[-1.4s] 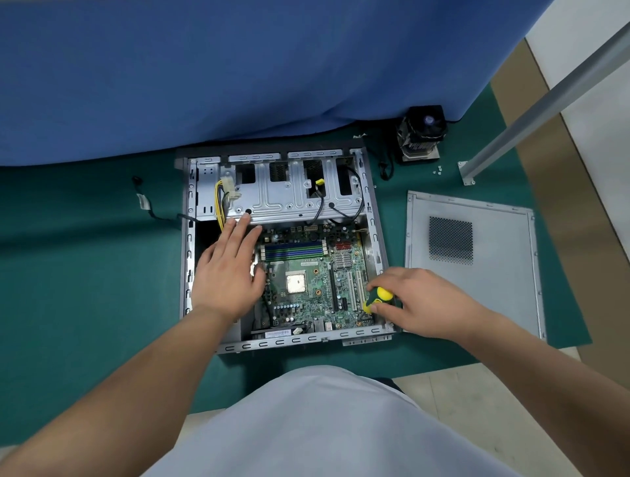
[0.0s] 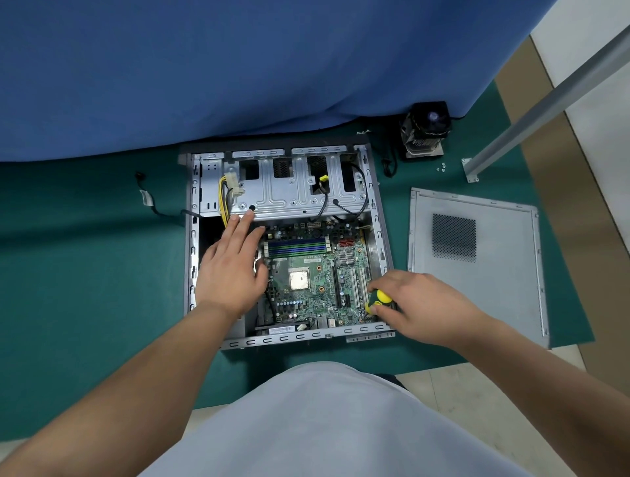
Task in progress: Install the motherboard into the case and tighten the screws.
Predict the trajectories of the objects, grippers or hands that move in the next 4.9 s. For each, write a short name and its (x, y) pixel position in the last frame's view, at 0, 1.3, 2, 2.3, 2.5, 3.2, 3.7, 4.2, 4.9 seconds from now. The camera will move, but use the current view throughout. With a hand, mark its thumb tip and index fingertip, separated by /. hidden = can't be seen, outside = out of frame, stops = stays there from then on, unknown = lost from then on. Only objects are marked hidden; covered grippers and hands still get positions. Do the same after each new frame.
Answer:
left hand: (262, 264)/(257, 229) (260, 264)/(257, 231) (259, 263)/(257, 233) (259, 263)/(258, 234) (259, 263)/(258, 236) (259, 263)/(260, 253) (258, 263)/(260, 255) (259, 263)/(260, 259) (260, 263)/(260, 263)
right hand: (372, 304)/(367, 287) (376, 314)/(375, 301) (371, 316)/(373, 290) (359, 314)/(378, 292) (373, 310)/(374, 293) (367, 319)/(374, 292) (391, 318)/(375, 296) (386, 310)/(382, 297) (380, 317)/(370, 294)

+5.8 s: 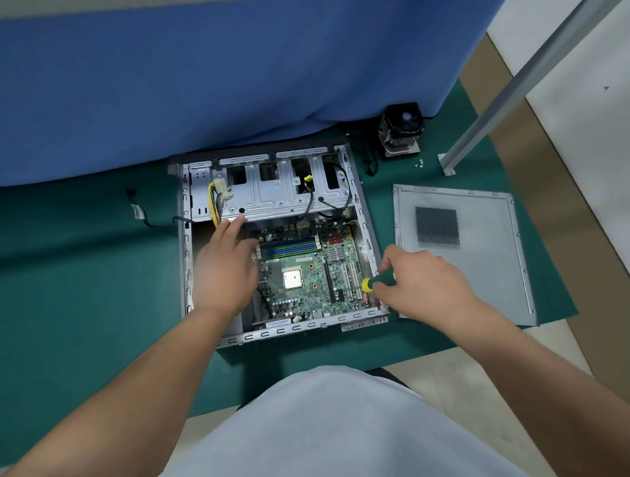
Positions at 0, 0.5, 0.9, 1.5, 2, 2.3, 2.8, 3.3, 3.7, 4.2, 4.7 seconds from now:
green and yellow screwdriver: (368, 285) (353, 242) (326, 230) (329, 225) (327, 227) (327, 227) (325, 229) (324, 229) (324, 230) stops
black internal power cable: (266, 307) (266, 307) (268, 303) (261, 315) (261, 316) (260, 316) (260, 319) (253, 320) (258, 321) (262, 321) (265, 320)
left hand: (250, 262)/(254, 247) (248, 279)/(249, 269) (242, 290)/(250, 282) (248, 314)/(246, 319) (260, 331)/(245, 329) (266, 330)/(248, 333) (251, 326)/(245, 332) (245, 311)/(243, 320) (238, 328)/(234, 339) (270, 308)/(254, 337) (254, 321)/(264, 325)
right hand: (376, 283)/(389, 271) (354, 257)/(363, 258) (329, 243)/(340, 243) (332, 239)/(343, 237) (331, 240)/(344, 239) (332, 241)/(344, 240) (331, 243)/(343, 243) (330, 243)/(343, 245) stops

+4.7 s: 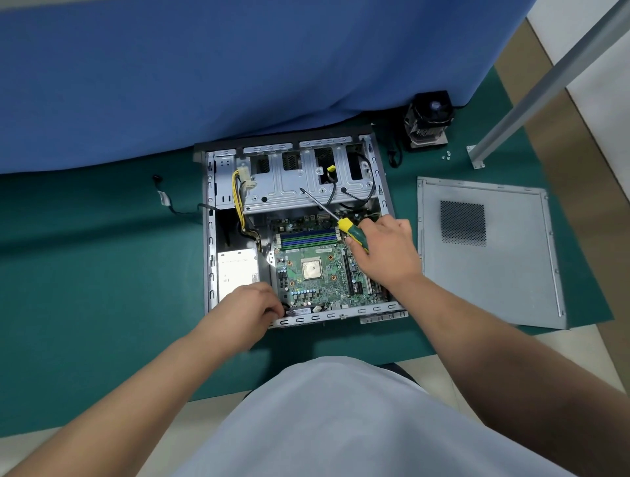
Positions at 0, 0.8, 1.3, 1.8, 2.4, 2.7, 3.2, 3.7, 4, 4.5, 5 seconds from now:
green and yellow screwdriver: (344, 224) (345, 223) (354, 219) (420, 171) (389, 171) (399, 165) (386, 172) (331, 209) (323, 216) (314, 213) (320, 173)
small metal screw: hidden hidden hidden hidden hidden hidden hidden (301, 232) (295, 242) (289, 231) (287, 232)
left hand: (274, 308)/(284, 313) (283, 310)/(287, 310) (301, 256)/(311, 253) (316, 172)/(312, 143) (312, 176)/(308, 151) (312, 176)/(309, 150) (329, 188)/(329, 171) (297, 235)/(304, 228) (292, 244)/(296, 240) (285, 233)/(287, 238) (284, 233)/(286, 231)
right hand: (352, 238)/(365, 241) (351, 235)/(360, 234) (357, 231)/(362, 225) (404, 173)/(412, 186) (387, 176)/(388, 175) (393, 174)/(389, 174) (365, 185)/(362, 184) (302, 237)/(311, 229) (293, 246)/(302, 237) (293, 224)/(294, 231) (323, 174)/(324, 164)

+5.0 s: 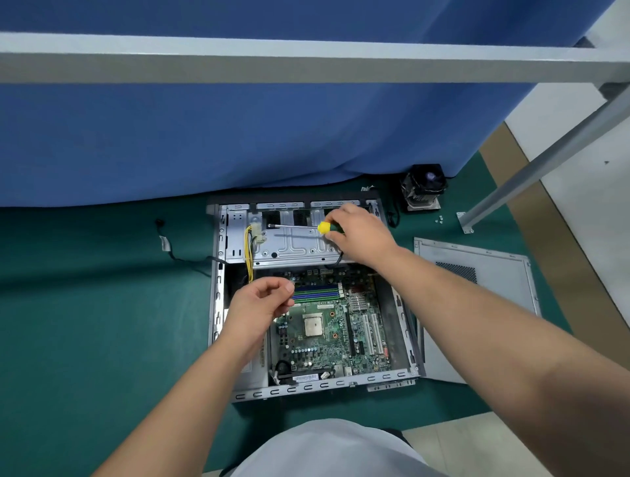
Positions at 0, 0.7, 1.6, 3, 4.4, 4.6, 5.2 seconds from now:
green and yellow screwdriver: (323, 228) (313, 230) (329, 239) stops
small metal screw: (292, 286) (272, 277) (269, 291) hidden hidden hidden hidden
left hand: (289, 287)/(292, 286) (265, 278)/(270, 279) (269, 289)/(278, 295) (252, 296)/(270, 274) stops
right hand: (328, 230)/(328, 221) (317, 233)/(315, 217) (275, 295)/(271, 289) (283, 280)/(277, 275) (279, 282)/(280, 277) (278, 281)/(280, 277) (279, 282)/(277, 272)

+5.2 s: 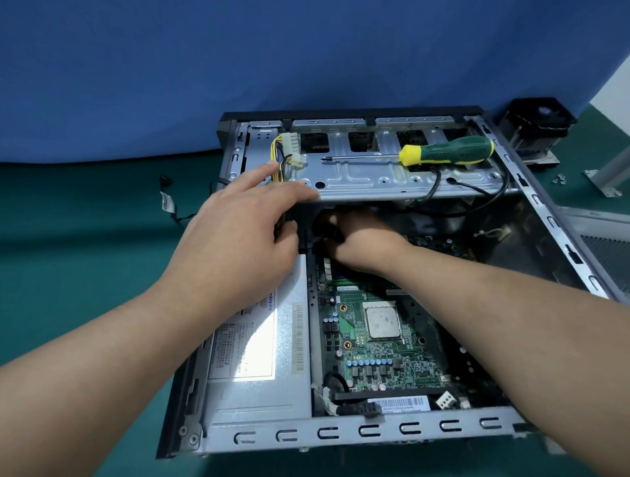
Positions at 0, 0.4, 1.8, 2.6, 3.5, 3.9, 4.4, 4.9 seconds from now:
green and yellow screwdriver: (409, 154) (409, 154) (409, 154) (409, 154) (404, 164) (386, 198) (390, 174) (348, 210)
left hand: (283, 219)/(313, 188) (282, 219)/(313, 187) (274, 221)/(310, 189) (272, 228)/(311, 193) (304, 214)/(300, 158) (295, 214)/(288, 213) (285, 219)/(297, 203) (276, 222)/(292, 191)
right hand: (321, 241)/(317, 230) (320, 239)/(316, 230) (321, 242)/(316, 228) (346, 263)/(336, 248) (428, 165)/(417, 153) (408, 196)/(399, 178) (448, 128)/(467, 105) (351, 209)/(357, 183)

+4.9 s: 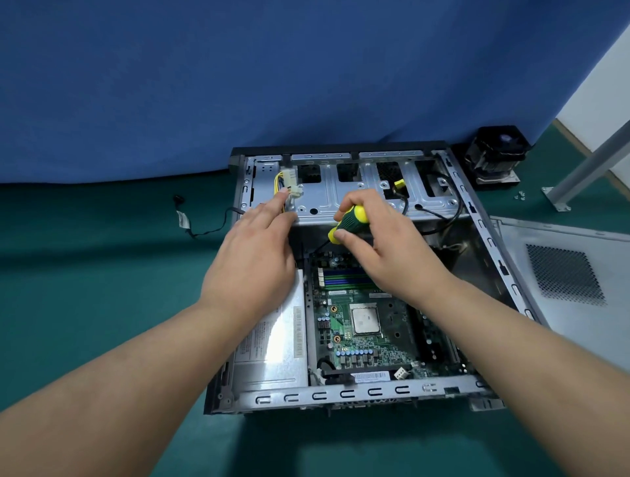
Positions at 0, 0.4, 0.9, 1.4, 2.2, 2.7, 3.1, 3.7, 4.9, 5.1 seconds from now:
green and yellow screwdriver: (336, 235) (334, 240) (330, 231) (320, 231) (318, 232) (323, 232) (319, 233) (325, 230) stops
left hand: (280, 243)/(291, 217) (281, 240)/(291, 218) (278, 232)/(288, 209) (281, 233)/(288, 213) (281, 235)/(289, 215) (281, 235)/(288, 215) (288, 234)/(294, 216) (304, 308)/(293, 268) (297, 311)/(289, 269) (297, 311)/(289, 268)
right hand: (337, 234)/(342, 215) (336, 240)/(340, 223) (327, 230)/(335, 209) (313, 216)/(328, 200) (308, 216)/(324, 205) (317, 211)/(341, 205) (310, 213)/(338, 208) (326, 218)/(335, 204) (338, 222)/(351, 203) (331, 215)/(354, 208)

